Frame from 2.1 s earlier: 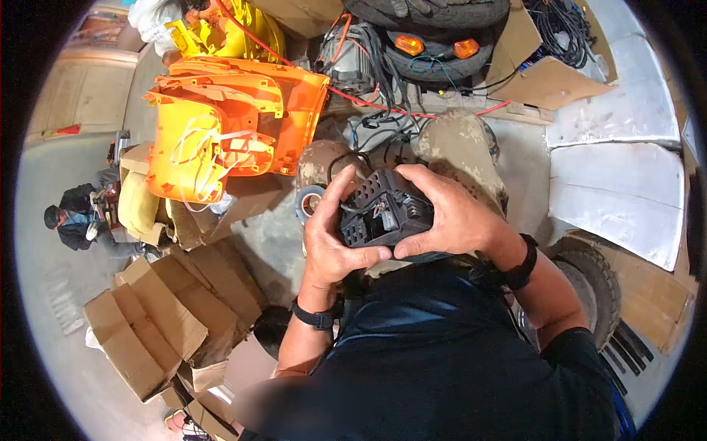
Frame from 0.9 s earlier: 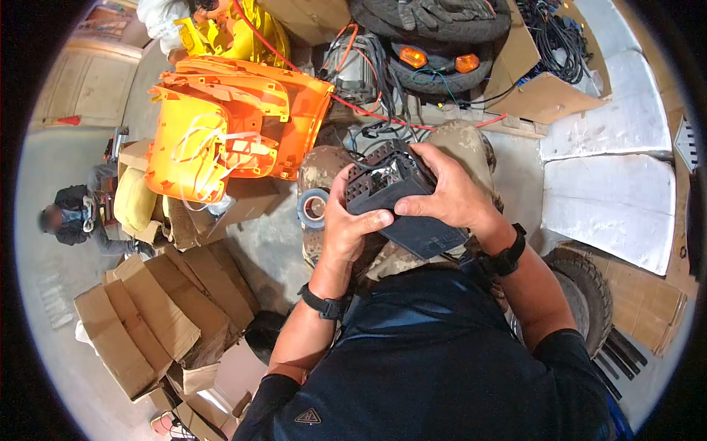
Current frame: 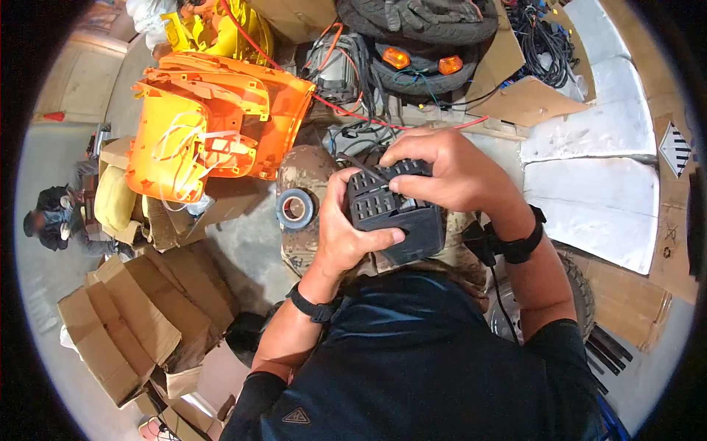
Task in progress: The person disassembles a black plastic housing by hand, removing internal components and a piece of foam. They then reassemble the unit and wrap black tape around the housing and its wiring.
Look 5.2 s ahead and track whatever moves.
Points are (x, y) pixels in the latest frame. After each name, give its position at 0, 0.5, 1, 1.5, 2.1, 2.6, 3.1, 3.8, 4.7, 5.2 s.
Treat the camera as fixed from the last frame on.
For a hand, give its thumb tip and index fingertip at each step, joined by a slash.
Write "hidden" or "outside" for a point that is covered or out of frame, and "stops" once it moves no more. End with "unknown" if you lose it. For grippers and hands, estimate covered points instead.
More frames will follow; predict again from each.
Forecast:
black plastic charger housing: (398, 214) (399, 219) (400, 217) (406, 201) (401, 188) (391, 178) (391, 207) (405, 224) stops
small black vented cover piece: hidden hidden hidden hidden hidden hidden (470, 147) (430, 201) (426, 206) (423, 205)
left hand: (402, 235)/(366, 176) (395, 228)/(364, 175) (389, 220)/(363, 171) (392, 209)/(368, 161) (389, 199)/(369, 155) (387, 199)/(366, 153) (394, 233)/(368, 173) (404, 250)/(380, 184) stops
right hand: (402, 186)/(390, 162) (391, 182)/(385, 164) (384, 175)/(379, 159) (463, 119)/(457, 114) (504, 39)/(500, 28) (503, 22)/(498, 19) (483, 155)/(470, 150) (449, 215)/(437, 178) (445, 221)/(431, 184) (442, 217)/(431, 181)

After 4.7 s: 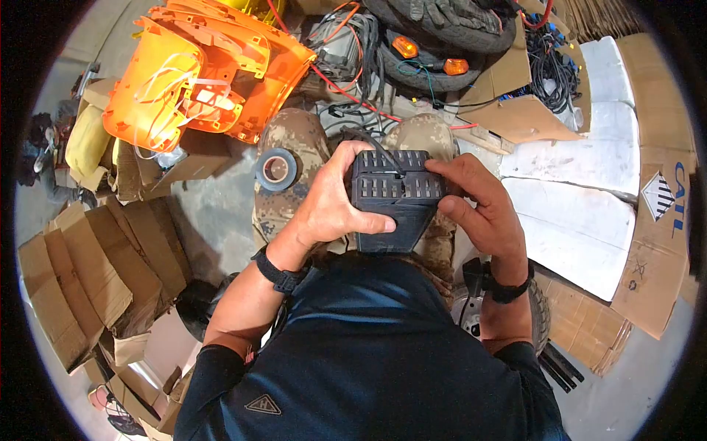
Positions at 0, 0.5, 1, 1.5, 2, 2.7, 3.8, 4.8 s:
small black vented cover piece: (423, 187) (419, 187) (421, 185) (421, 184) (422, 185) (421, 184) (401, 170) (401, 167)
left hand: (391, 227)/(376, 156) (391, 225)/(375, 155) (392, 226)/(375, 156) (392, 224)/(375, 155) (393, 225)/(375, 155) (392, 224)/(374, 155) (378, 205)/(361, 149) (382, 183)/(365, 148)
right hand: (439, 206)/(431, 167) (436, 202)/(431, 164) (438, 200)/(432, 165) (441, 199)/(436, 166) (441, 197)/(437, 169) (436, 199)/(435, 170) (429, 180)/(415, 155) (427, 177)/(415, 155)

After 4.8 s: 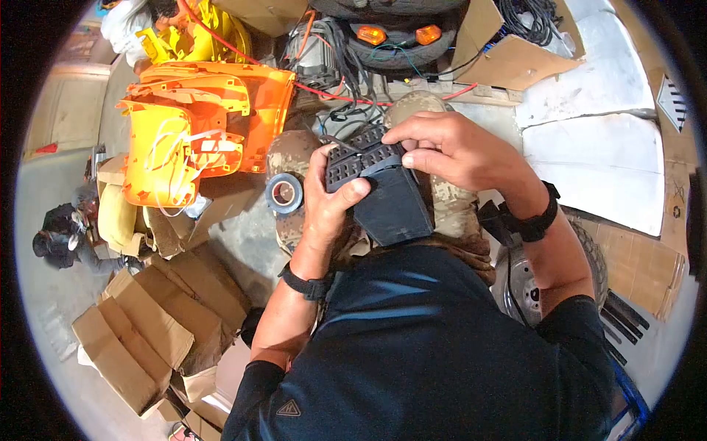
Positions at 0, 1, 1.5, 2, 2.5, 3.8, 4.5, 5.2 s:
small black vented cover piece: (380, 159) (371, 156) (357, 153) (359, 154) (357, 153) (352, 157) (360, 157) (368, 157)
left hand: (366, 180)/(349, 150) (348, 174)/(342, 149) (315, 169)/(334, 146) (321, 168)/(338, 146) (323, 169)/(339, 145) (324, 175)/(338, 147) (335, 175)/(344, 147) (348, 173)/(347, 147)
right hand: (409, 160)/(390, 142) (401, 171)/(380, 145) (377, 167)/(356, 141) (380, 173)/(365, 143) (378, 163)/(362, 147) (385, 180)/(354, 151) (389, 173)/(361, 147) (392, 183)/(369, 143)

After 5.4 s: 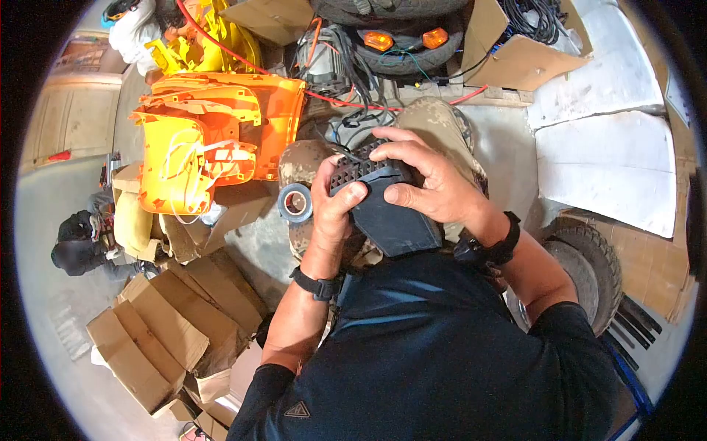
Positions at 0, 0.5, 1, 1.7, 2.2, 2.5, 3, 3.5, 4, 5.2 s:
small black vented cover piece: (378, 169) (387, 172) (378, 169) (390, 176) (405, 181) (423, 187) (445, 203) (407, 171) (406, 168) (404, 184)
left hand: (360, 186)/(355, 159) (367, 187)/(357, 160) (356, 185)/(352, 160) (379, 207)/(354, 164) (399, 217)/(363, 168) (410, 230)/(368, 170) (399, 230)/(360, 173) (399, 225)/(360, 170) stops
right hand: (386, 197)/(374, 156) (385, 188)/(380, 162) (408, 184)/(385, 157) (423, 188)/(400, 164) (437, 186)/(413, 167) (450, 193)/(430, 174) (454, 189)/(432, 173) (436, 170)/(426, 153) (430, 181)/(427, 159) (429, 203)/(421, 176)

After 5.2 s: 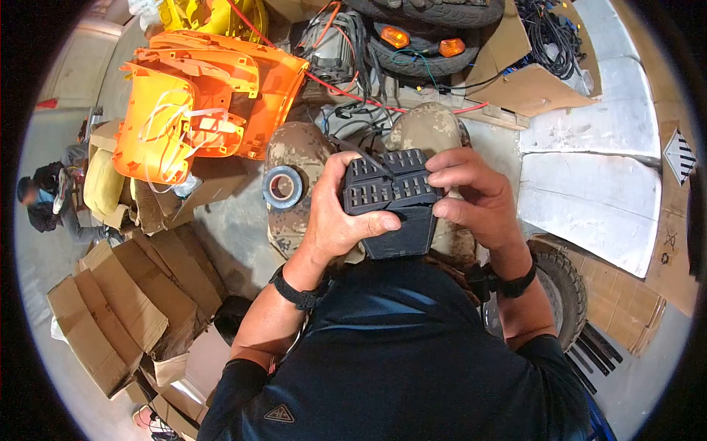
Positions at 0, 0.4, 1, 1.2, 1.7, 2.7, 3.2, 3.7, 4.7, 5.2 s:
black plastic charger housing: (392, 204) (388, 203) (389, 203) (390, 202) (389, 204) (376, 211) (379, 211) (377, 212) (376, 200) (374, 196)
small black vented cover piece: (414, 189) (409, 188) (409, 185) (409, 185) (407, 187) (361, 166) (364, 165) stops
left hand: (404, 226)/(366, 164) (398, 219)/(362, 164) (396, 214)/(362, 163) (396, 214)/(363, 163) (392, 212)/(363, 163) (323, 178)/(338, 148) (326, 179)/(340, 149) (325, 179)/(339, 148) (343, 184)/(340, 150) (348, 185)/(340, 154)
right hand: (436, 212)/(434, 184) (438, 212)/(429, 185) (441, 204)/(429, 183) (441, 204)/(430, 184) (440, 205)/(429, 185) (390, 184)/(364, 159) (395, 186)/(366, 158) (395, 183)/(370, 159) (387, 208)/(378, 156) (390, 188)/(390, 132)

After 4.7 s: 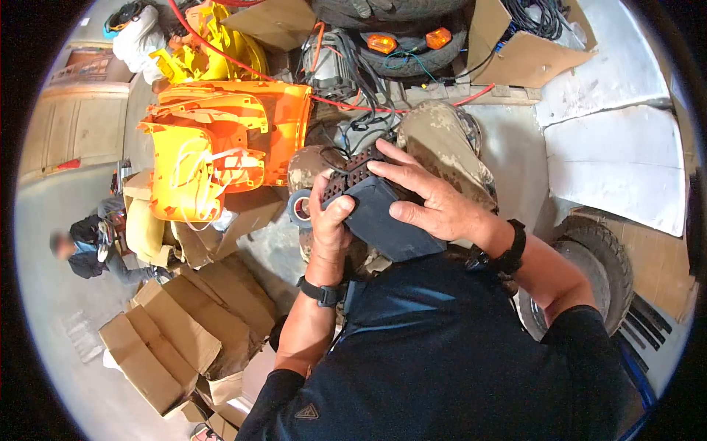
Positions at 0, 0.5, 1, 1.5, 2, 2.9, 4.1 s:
small black vented cover piece: (362, 176) (368, 176) (376, 181) (371, 179) (375, 182) (385, 191) (389, 196)
left hand: (347, 199)/(345, 167) (353, 199)/(346, 170) (363, 206)/(345, 175) (364, 205)/(344, 174) (368, 207)/(347, 177) (375, 223)/(347, 182) (387, 226)/(354, 181)
right hand: (391, 214)/(372, 167) (389, 194)/(384, 141) (385, 199)/(384, 144) (381, 197)/(379, 143) (385, 203)/(382, 145) (389, 216)/(387, 150) (386, 233)/(360, 184)

